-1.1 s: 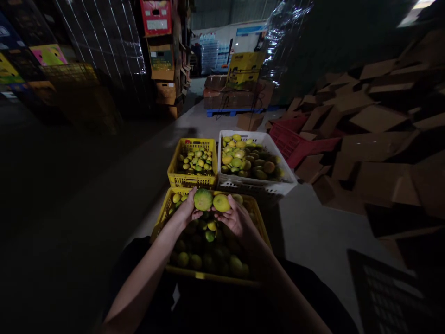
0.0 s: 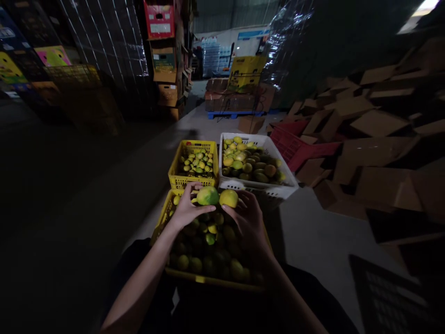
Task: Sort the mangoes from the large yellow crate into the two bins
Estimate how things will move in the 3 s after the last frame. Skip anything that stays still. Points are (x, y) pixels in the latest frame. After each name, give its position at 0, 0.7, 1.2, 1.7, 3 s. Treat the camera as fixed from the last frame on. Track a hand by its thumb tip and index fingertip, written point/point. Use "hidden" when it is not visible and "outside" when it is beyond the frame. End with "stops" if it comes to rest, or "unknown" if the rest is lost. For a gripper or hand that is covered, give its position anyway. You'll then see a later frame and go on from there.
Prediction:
large green mango with a yellow patch: (208, 197) (209, 199) (202, 211) (201, 208) (204, 214)
small yellow mango: (229, 199) (228, 199) (222, 213) (218, 216) (212, 228)
left hand: (216, 207)/(202, 186) (201, 190)/(210, 189) (198, 198)/(206, 199) (194, 196)/(199, 196) (202, 198)/(204, 197)
right hand: (224, 206)/(237, 194) (236, 197)/(230, 193) (226, 197)/(215, 201) (218, 201)/(213, 208) (197, 227)/(208, 201)

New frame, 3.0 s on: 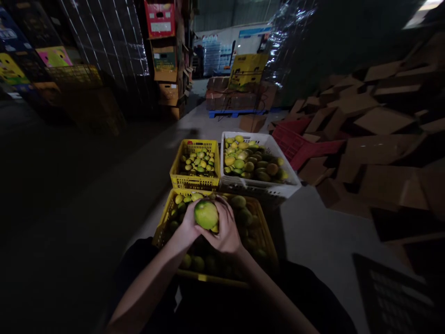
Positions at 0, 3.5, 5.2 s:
left hand: (204, 197)/(206, 197) (193, 233)/(191, 224) (188, 202)/(198, 203)

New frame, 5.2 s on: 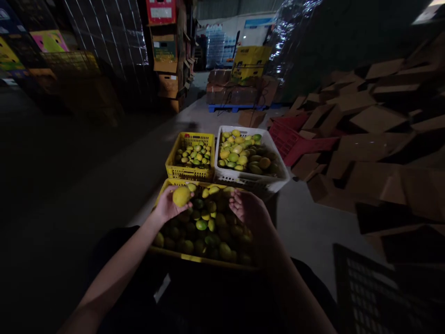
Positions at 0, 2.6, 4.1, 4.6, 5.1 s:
small yellow mango: (181, 196) (150, 288) (166, 256) (181, 232) (181, 230)
large yellow-green mango: hidden (239, 240) (216, 273) (206, 236) (201, 236)
left hand: (180, 188)/(189, 189) (153, 269)/(159, 271) (166, 241)/(171, 244) (177, 223)/(182, 223) (180, 227)/(182, 223)
right hand: (238, 193)/(237, 192) (251, 231)/(239, 229) (218, 253)/(216, 254) (212, 226)/(205, 230) (207, 229)/(205, 228)

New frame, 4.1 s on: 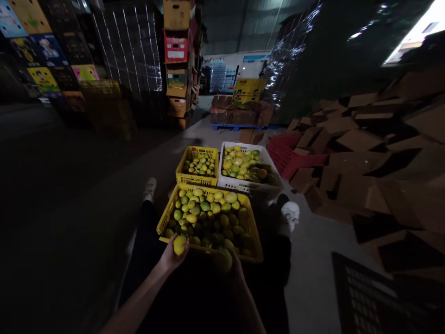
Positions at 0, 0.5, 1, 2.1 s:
small yellow mango: (180, 244) (191, 228) stops
large yellow-green mango: (222, 260) (213, 232) (209, 231) (212, 234)
left hand: (179, 232)/(184, 234) (187, 221)/(192, 221) (190, 224)/(192, 221) (185, 220)/(191, 222)
right hand: (224, 243)/(222, 244) (219, 224)/(213, 227) (214, 225)/(212, 225) (219, 228)/(213, 228)

